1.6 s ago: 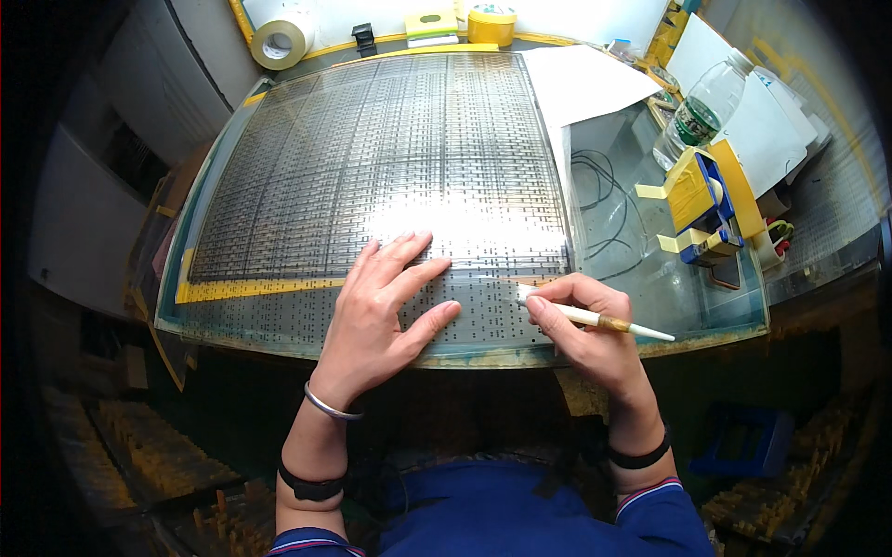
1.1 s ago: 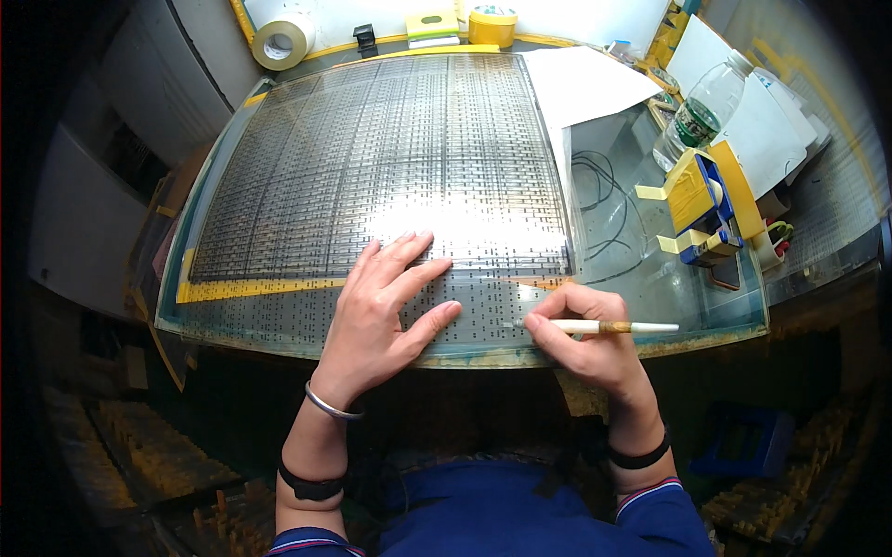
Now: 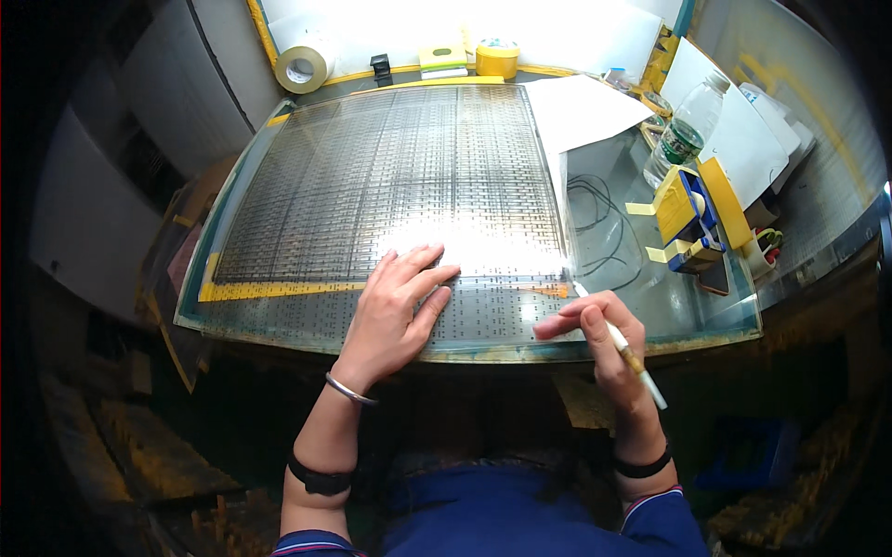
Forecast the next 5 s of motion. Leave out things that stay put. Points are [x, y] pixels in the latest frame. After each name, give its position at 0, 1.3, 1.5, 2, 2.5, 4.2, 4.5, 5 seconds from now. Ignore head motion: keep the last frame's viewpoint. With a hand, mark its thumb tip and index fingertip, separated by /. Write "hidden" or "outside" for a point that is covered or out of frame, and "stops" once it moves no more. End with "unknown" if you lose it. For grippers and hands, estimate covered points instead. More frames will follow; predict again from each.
white pen-style craft knife: [620, 344] [599, 328] [582, 342] [571, 354] [567, 369] [566, 381] stops
left hand: [444, 293]/[453, 268] [454, 301]/[453, 269] [473, 330]/[459, 272] [475, 381]/[478, 295] [474, 382]/[478, 293] [474, 394]/[471, 295] stops
right hand: [581, 310]/[561, 314] [561, 301]/[526, 300] [530, 331]/[519, 340] [510, 358]/[512, 356] [510, 374]/[518, 373] [507, 395]/[515, 388] stops

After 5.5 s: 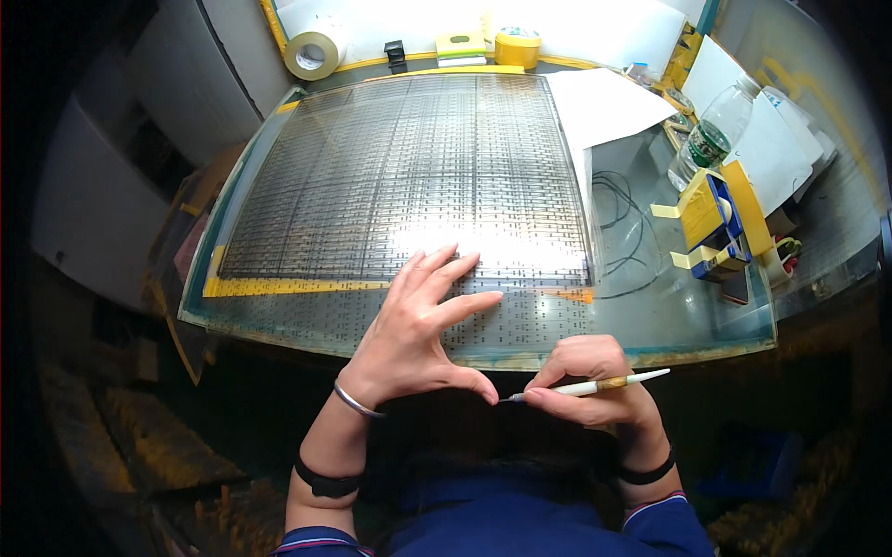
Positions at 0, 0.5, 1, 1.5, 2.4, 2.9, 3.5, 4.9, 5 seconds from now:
white pen-style craft knife: [587, 387] [589, 388] [586, 384] [644, 373] [635, 335] [629, 332] [630, 338] [634, 345] [637, 346]
left hand: [495, 399]/[497, 297] [494, 398]/[494, 297] [495, 401]/[496, 299] [489, 399]/[493, 301] [483, 335]/[489, 296] stops
right hand: [528, 398]/[537, 391] [531, 397]/[538, 391] [525, 386]/[537, 381] [588, 355]/[590, 363] [584, 315]/[583, 312] [578, 318]/[578, 315] [579, 319]/[580, 317] [582, 337]/[583, 334] [582, 338]/[583, 336]

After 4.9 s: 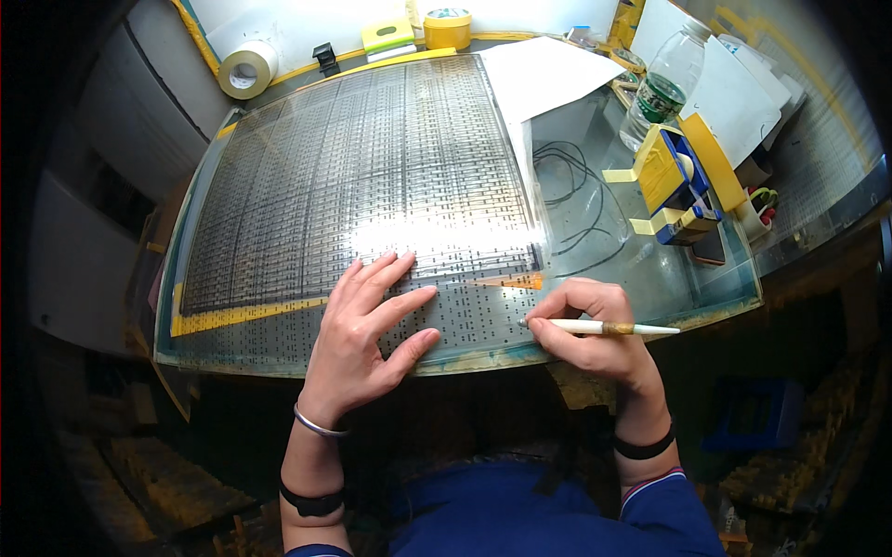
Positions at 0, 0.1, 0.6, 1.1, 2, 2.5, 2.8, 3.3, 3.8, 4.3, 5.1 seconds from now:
white pen-style craft knife: [596, 327] [600, 328] [590, 328] [583, 344] [579, 339] [594, 338] [634, 303] [633, 319] [626, 318] [629, 313] [621, 329]
right hand: [536, 326]/[538, 322] [537, 328]/[538, 324] [530, 328]/[530, 321] [524, 347]/[524, 339] [524, 345]/[526, 338] [530, 347]/[534, 342] [570, 282]/[575, 300] [569, 304]/[569, 306] [561, 306]/[564, 310] [562, 303]/[560, 301] [553, 318]/[554, 311]

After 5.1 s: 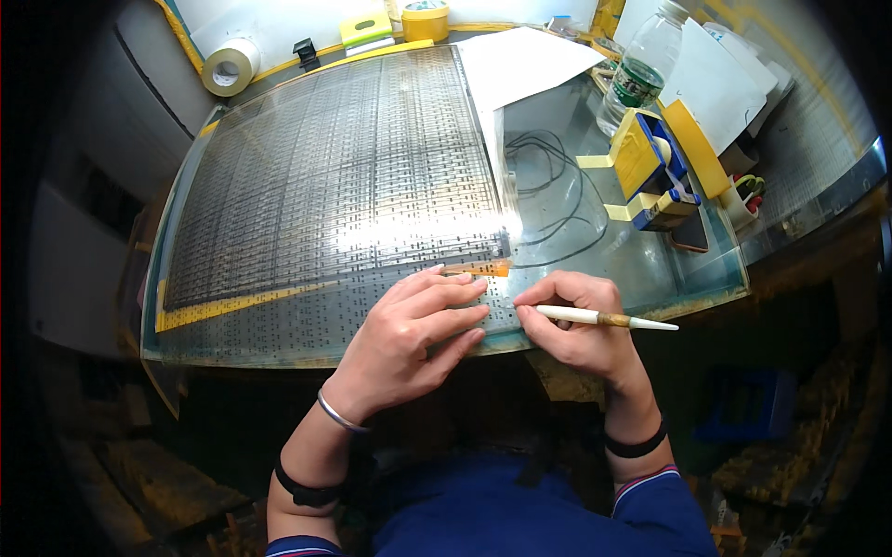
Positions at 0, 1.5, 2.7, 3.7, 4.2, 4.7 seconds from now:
white pen-style craft knife: [592, 317] [613, 306] [568, 335] [560, 343] stops
left hand: [474, 336]/[484, 313] [483, 346]/[487, 311] [465, 345]/[471, 312] [475, 356]/[472, 327] stops
right hand: [521, 306]/[522, 300] [537, 306]/[536, 303] [495, 308]/[513, 298] [490, 322]/[507, 311] stops

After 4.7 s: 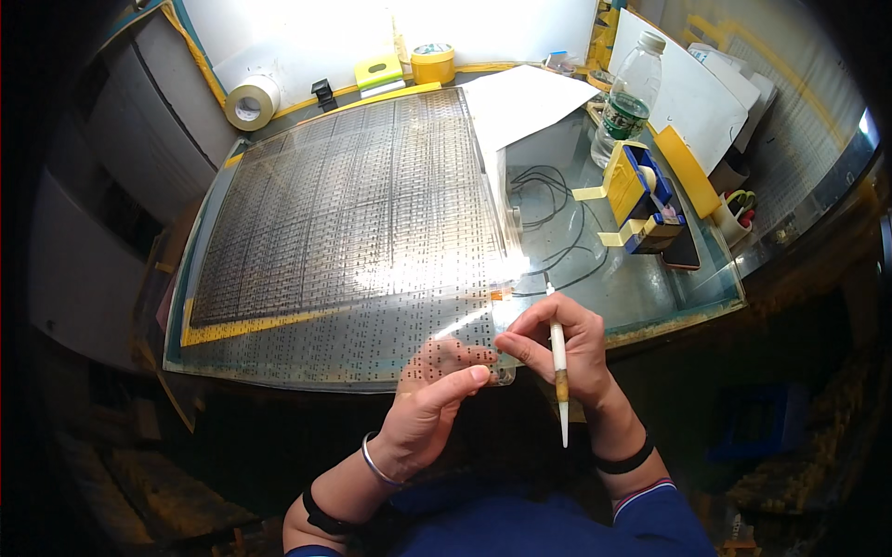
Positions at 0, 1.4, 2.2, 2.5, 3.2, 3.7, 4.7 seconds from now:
white pen-style craft knife: [559, 359] [579, 340] [582, 334] [584, 326] [578, 339] [575, 341] [588, 330]
left hand: [483, 372]/[478, 342] [468, 329]/[451, 320] stops

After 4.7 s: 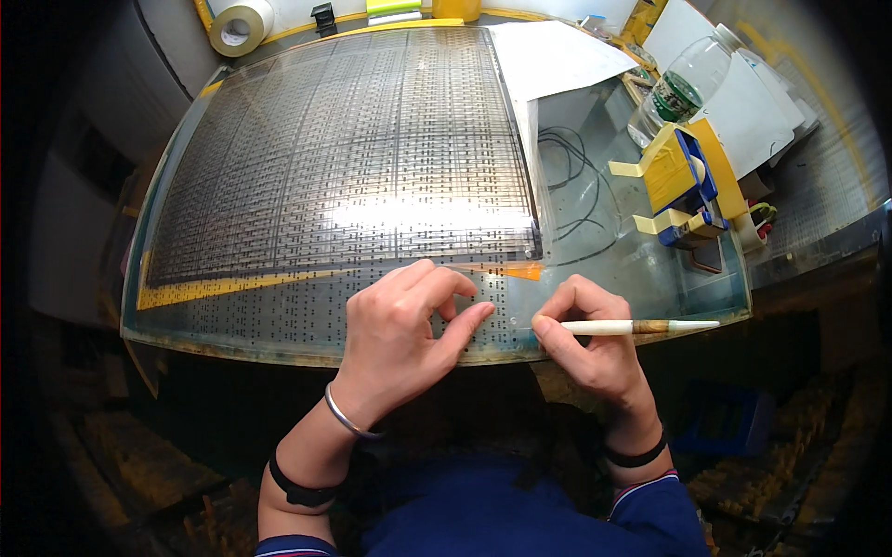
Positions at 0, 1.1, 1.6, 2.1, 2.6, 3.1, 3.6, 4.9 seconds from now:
white pen-style craft knife: [622, 327] [617, 369] [633, 334] [608, 346] [635, 329] [593, 340] [619, 336] [601, 333]
left hand: [481, 307]/[464, 298] [471, 291]/[459, 291] [483, 308]/[462, 294] [504, 358]/[471, 302] [482, 326]/[469, 300] [453, 279]/[457, 276] [454, 279]/[455, 277] [462, 294]/[462, 288]
right hand: [533, 322]/[543, 326] [569, 321]/[536, 313] [618, 284]/[549, 273] [527, 339]/[536, 350] [567, 309]/[559, 334] [547, 308]/[530, 275] [583, 286]/[556, 308] [557, 288]/[546, 305]

